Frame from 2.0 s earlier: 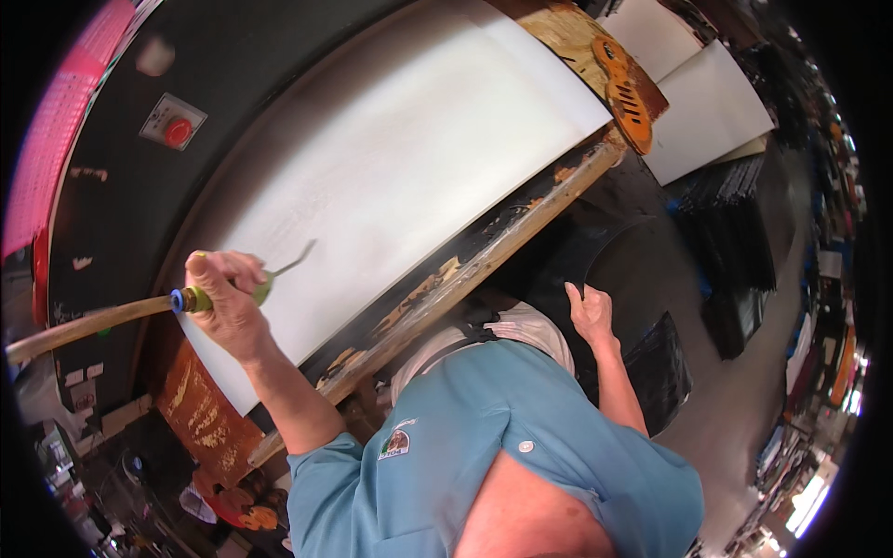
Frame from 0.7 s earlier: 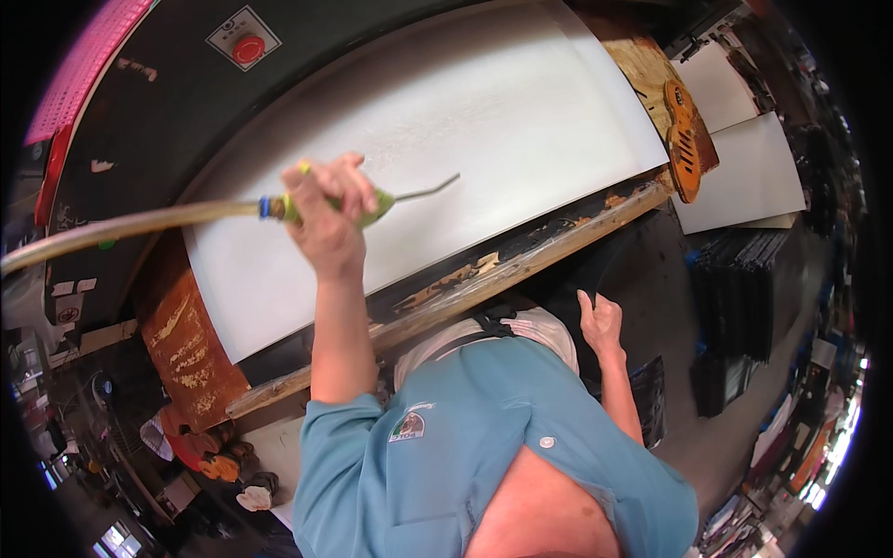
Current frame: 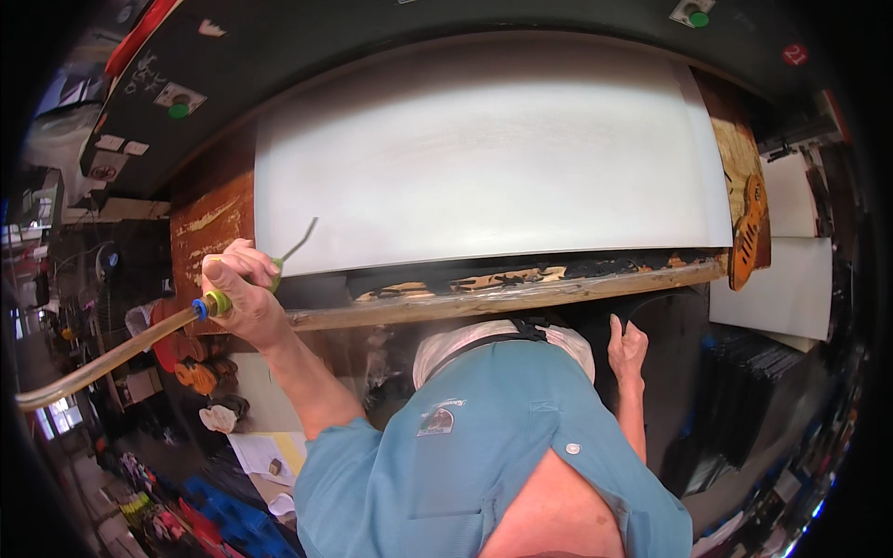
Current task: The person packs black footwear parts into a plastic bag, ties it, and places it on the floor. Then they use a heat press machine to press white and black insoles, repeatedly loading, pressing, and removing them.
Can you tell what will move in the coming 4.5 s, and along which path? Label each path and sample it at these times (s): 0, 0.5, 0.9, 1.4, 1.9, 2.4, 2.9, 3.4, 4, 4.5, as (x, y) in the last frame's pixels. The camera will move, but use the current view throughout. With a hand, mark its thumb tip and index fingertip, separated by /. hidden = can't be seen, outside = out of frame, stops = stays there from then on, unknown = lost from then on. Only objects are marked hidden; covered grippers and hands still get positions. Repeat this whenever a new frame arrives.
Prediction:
green air blow gun with hose: (248, 286) (241, 283) (280, 246) (268, 237) hidden hidden hidden hidden hidden hidden
large black rubber sheet: (603, 315) (594, 311) (593, 310) (586, 313) (583, 314) (569, 334) (589, 328) (667, 407) (656, 484) (545, 455)
left hand: (206, 266)/(247, 275) (207, 266)/(245, 266) (245, 228)/(290, 232) (242, 211)/(278, 196) unknown
right hand: (615, 317)/(619, 332) (609, 315)/(615, 331) (607, 321)/(613, 339) (602, 308)/(611, 328) (599, 304)/(608, 323) (587, 314)/(593, 332) (579, 334)/(580, 351) (674, 436)/(656, 449) (678, 555)/(676, 542) (555, 546)/(538, 541)

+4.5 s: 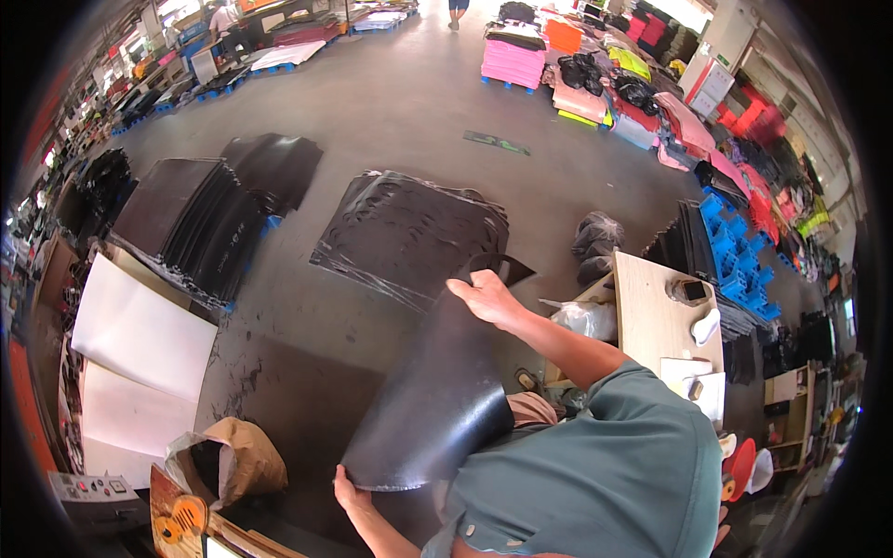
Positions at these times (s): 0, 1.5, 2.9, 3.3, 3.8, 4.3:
large black rubber sheet: (430, 398) outside outside outside outside outside
left hand: (337, 463)/(346, 456) outside outside outside outside outside
right hand: (451, 282)/(470, 300) (320, 384)/(331, 378) (311, 409)/(317, 416) (254, 521)/(232, 497) (253, 556)/(248, 546) outside

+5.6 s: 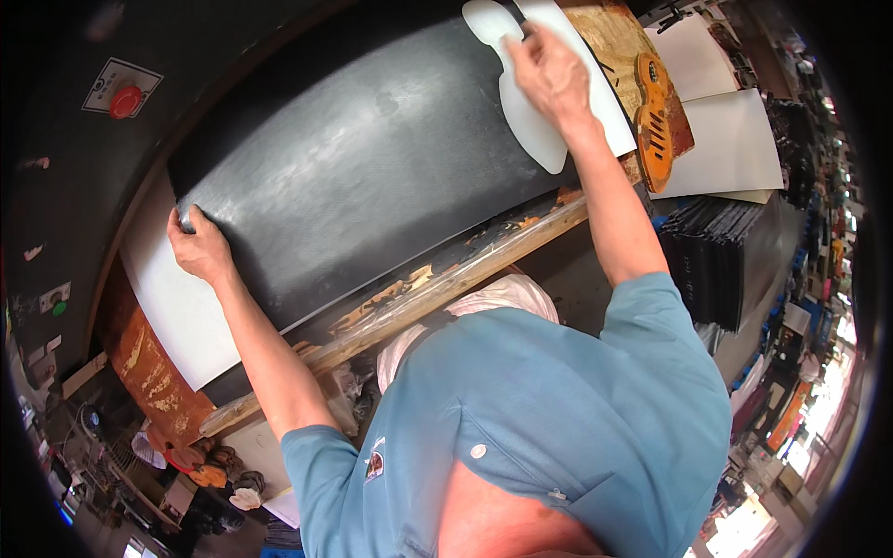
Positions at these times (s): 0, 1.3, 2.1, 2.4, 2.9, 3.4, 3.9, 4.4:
orange sole-shaped cutting die: (653, 121) (653, 121) (644, 96) (633, 102) (422, 68) (425, 79) (416, 88) (412, 97)
sliding wooden press table with white board: (366, 174) (366, 174) (366, 174) (366, 174) (366, 174) (366, 174) (366, 174) (389, 186)
left hand: (191, 207)/(174, 212) (212, 181)/(187, 181) (320, 210)/(285, 177) (318, 208)/(287, 173) (310, 208)/(286, 176) (312, 207)/(288, 174) (301, 234)/(295, 211) (416, 267)/(411, 265)
right hand: (506, 45)/(524, 35) (459, 48)/(481, 55) (624, 136)/(655, 110) (622, 151)/(636, 106) (435, 138)/(441, 69) (438, 149)/(452, 80) (457, 174)/(472, 90) (454, 158)/(472, 91)

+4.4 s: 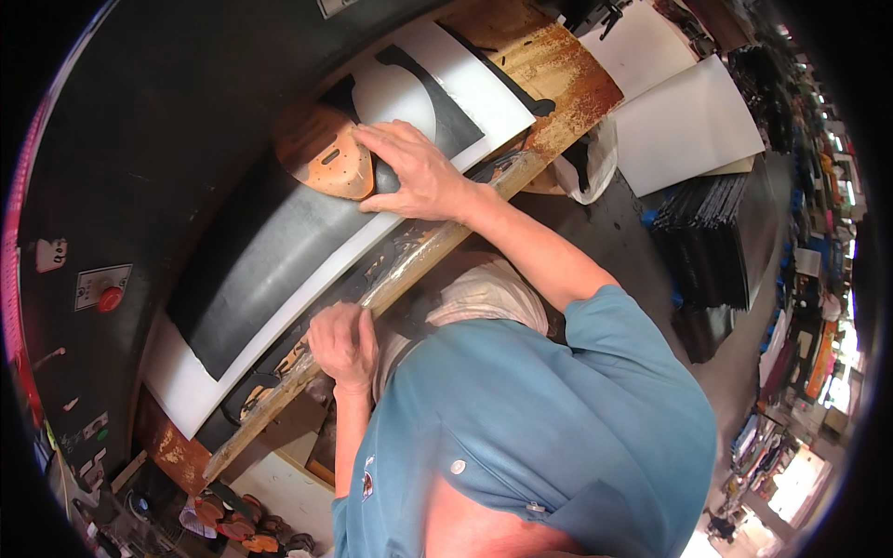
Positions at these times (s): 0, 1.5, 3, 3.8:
orange sole-shaped cutting die: (321, 151) (346, 169) (377, 248) (394, 224)
sliding wooden press table with white board: (332, 237) (319, 254) (303, 305) (303, 305)
black slotted insole: hidden hidden (333, 305) (311, 341)
left hand: (364, 310)/(356, 309) (344, 293)/(337, 302) (338, 314)/(349, 296) (316, 360)/(320, 330)
right hand: (368, 199)/(364, 130) (449, 170)/(459, 173) (385, 276)/(365, 232) (313, 283)/(301, 252)

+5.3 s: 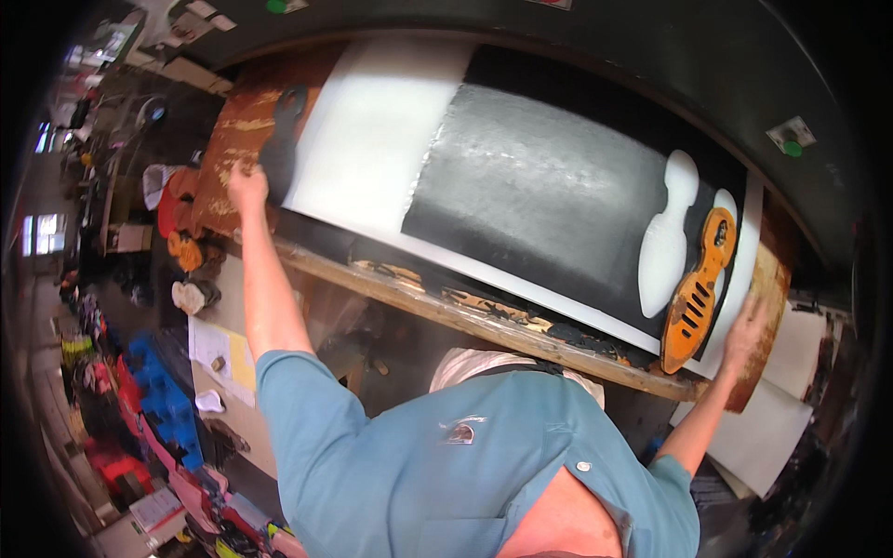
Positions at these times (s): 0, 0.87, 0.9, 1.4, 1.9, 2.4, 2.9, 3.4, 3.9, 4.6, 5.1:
orange sole-shaped cutting die: (699, 289) (628, 184) (627, 182) (622, 193) (616, 204) (608, 271) (608, 271) (608, 271) (619, 198) (670, 205) (683, 220)
sliding wooden press table with white board: (509, 188) (509, 188) (509, 188) (509, 188) (542, 217) (546, 220) (533, 213) stops
black slotted insole: hidden hidden hidden hidden hidden hidden hidden hidden hidden (656, 215) (547, 191)
left hand: (256, 164)/(240, 161) (556, 215)/(569, 179) (554, 213)/(569, 178) (552, 222)/(576, 189) (523, 319)/(528, 318) (530, 292)/(513, 296) (538, 293)/(518, 290) (539, 303)/(521, 304) (576, 207)/(580, 180) (650, 285)/(648, 233) (495, 218)/(504, 221)
right hand: (751, 296)/(763, 289) (593, 242)/(635, 197) (588, 238)/(630, 193) (573, 258)/(627, 223) (577, 275)/(629, 239) (767, 291)/(768, 289) (656, 324)/(657, 331) (674, 333)/(669, 331) (582, 225)/(635, 179) (663, 236)/(674, 194) (679, 253)/(687, 207)

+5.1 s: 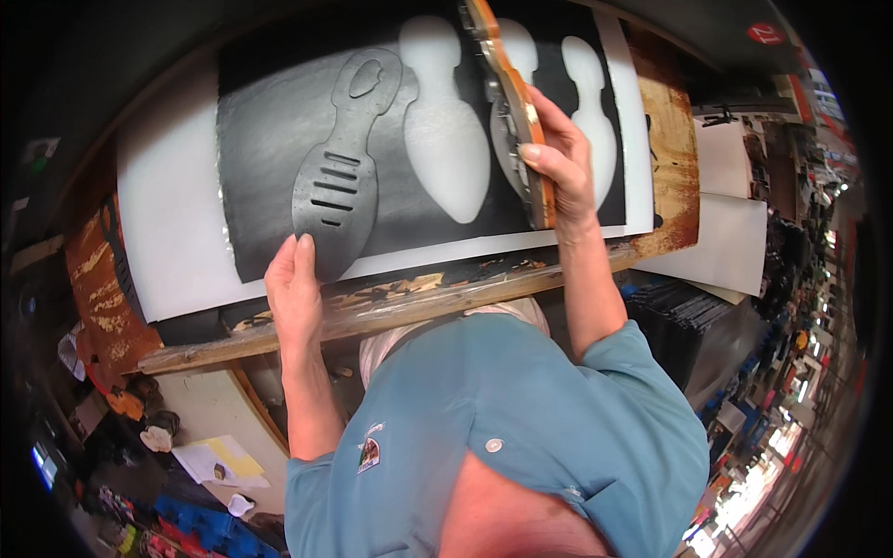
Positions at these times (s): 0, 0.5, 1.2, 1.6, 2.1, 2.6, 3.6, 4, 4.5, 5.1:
orange sole-shaped cutting die: (513, 112) (509, 129) (509, 129) (515, 121) (508, 112) (405, 110) (346, 126) (345, 128) (345, 128) hidden
sliding wooden press table with white board: (391, 167) (391, 167) (391, 167) (391, 167) (391, 167) (391, 167) (391, 167) (391, 167) (359, 157) (348, 83)
black slotted insole: (342, 167) (355, 170) (161, 218) (125, 256) (118, 256) (118, 256) (118, 256) (118, 256) hidden hidden
small black oval rubber scrap: (366, 78) (372, 89) (589, 59) (592, 55) (592, 55) (592, 55) (592, 55) (592, 55) hidden hidden
left hand: (307, 230)/(321, 222) (343, 176)/(348, 158) (167, 211)/(166, 195) (119, 264)/(104, 269) (309, 186)/(281, 143) (299, 183)/(280, 148) (371, 233)/(327, 163) (371, 272)/(348, 249) (370, 229)/(357, 247) (391, 147)/(370, 153)
right hand: (525, 154)/(516, 90) (407, 116)/(413, 68) (605, 50)/(590, 68) (532, 187)/(558, 123) (491, 189)/(521, 121) (400, 209)/(413, 126) (391, 228)/(400, 138) (429, 206)/(438, 166) (674, 78)/(670, 74) (543, 125)/(549, 123)

